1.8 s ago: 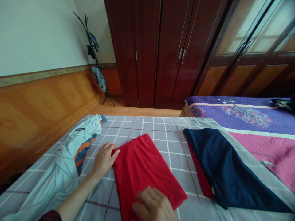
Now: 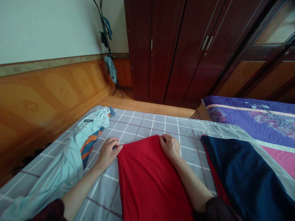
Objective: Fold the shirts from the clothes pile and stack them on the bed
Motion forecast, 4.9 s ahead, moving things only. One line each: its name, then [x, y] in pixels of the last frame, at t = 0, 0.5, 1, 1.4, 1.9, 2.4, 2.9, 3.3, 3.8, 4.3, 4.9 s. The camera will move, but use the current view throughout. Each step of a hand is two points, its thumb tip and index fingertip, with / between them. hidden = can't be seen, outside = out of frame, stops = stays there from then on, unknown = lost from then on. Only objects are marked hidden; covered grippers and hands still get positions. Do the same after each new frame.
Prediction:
left hand: [121, 145]/[119, 148] [119, 145]/[118, 148] [133, 166]/[133, 167] [142, 187]/[152, 168] [163, 180]/[169, 162] [178, 183]/[179, 161] [159, 155]/[157, 140] [158, 154]/[156, 140] [150, 168]/[152, 150] [152, 216]/[160, 181] [137, 220]/[147, 199]
right hand: [161, 137]/[160, 138] outside/[130, 216] outside outside outside outside outside outside [164, 199]/[165, 178] [164, 201]/[164, 179] [161, 214]/[163, 185]

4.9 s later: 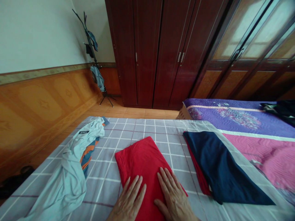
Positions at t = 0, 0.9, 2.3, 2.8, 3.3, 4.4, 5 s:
red shirt: [147, 175] [147, 175] [147, 180] [153, 182] [180, 193] [271, 181] [212, 153]
left hand: [141, 208]/[147, 188] [144, 216]/[146, 183] [132, 150]/[131, 146] [140, 155]/[136, 154] [158, 158]/[157, 153] [217, 195]/[221, 179] [138, 174]/[146, 159]
right hand: [158, 199]/[157, 175] [147, 157]/[147, 145] [180, 195]/[179, 192] [189, 205]/[182, 191] outside [268, 187]/[278, 179] [204, 158]/[204, 149]

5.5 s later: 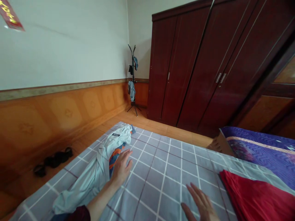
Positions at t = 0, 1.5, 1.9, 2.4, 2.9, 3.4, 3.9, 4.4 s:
light grey T-shirt: [97, 169] [113, 176] [136, 205] [144, 205] [144, 203] [179, 212] [203, 190] [202, 186]
left hand: [130, 159]/[133, 152] [141, 177]/[140, 181] [148, 195]/[153, 187] [136, 154]/[140, 148] outside outside/[155, 211] [154, 156]/[153, 143] [169, 179]/[171, 178]

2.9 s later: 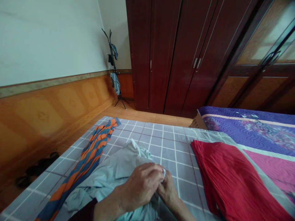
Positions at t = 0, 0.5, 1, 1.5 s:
light grey T-shirt: [120, 175] [152, 175] [162, 153] [164, 151]
left hand: [160, 180]/[165, 180] [127, 207]/[138, 182] [132, 139]/[131, 128] [146, 154]/[148, 154]
right hand: [152, 176]/[151, 171] [219, 150]/[220, 148] [216, 152]/[216, 149] [203, 151]/[198, 148]

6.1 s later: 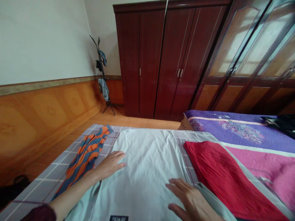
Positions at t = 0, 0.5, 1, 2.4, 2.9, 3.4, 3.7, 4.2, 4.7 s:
light grey T-shirt: [143, 178] [144, 168] [148, 160] [148, 160] [144, 161] [142, 161] [142, 177] stops
left hand: [125, 164]/[127, 156] [120, 133]/[120, 129] [124, 132]/[125, 130] [122, 128]/[121, 129] [121, 129]/[119, 130] [121, 129]/[119, 129] [126, 126]/[125, 124] [133, 134]/[131, 128] [144, 151]/[144, 141]
right hand: [173, 210]/[167, 190] [170, 139]/[173, 135] [171, 132]/[173, 133] [172, 130]/[173, 132] [173, 131]/[173, 132] [170, 130]/[173, 129] [148, 140]/[151, 131] [165, 132]/[171, 128] [164, 132]/[169, 128]

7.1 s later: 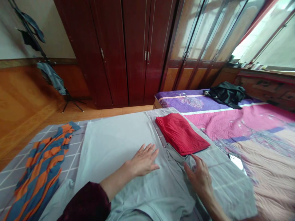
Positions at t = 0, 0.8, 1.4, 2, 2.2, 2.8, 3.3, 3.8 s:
light grey T-shirt: [124, 160] [124, 160] [124, 160] [124, 160] [127, 163] [124, 165] [120, 161] [117, 160]
left hand: [160, 168]/[159, 151] [167, 161]/[161, 144] [169, 162]/[164, 145] [166, 171]/[164, 153] [147, 209]/[153, 180] [115, 194]/[123, 179] [154, 156]/[154, 154] [153, 157]/[154, 149]
right hand: [185, 161]/[190, 155] [182, 164]/[181, 150] [186, 164]/[189, 152] [186, 159]/[187, 160] [186, 159]/[188, 160] [166, 157]/[164, 162] [180, 197]/[173, 183] [174, 190]/[173, 195]

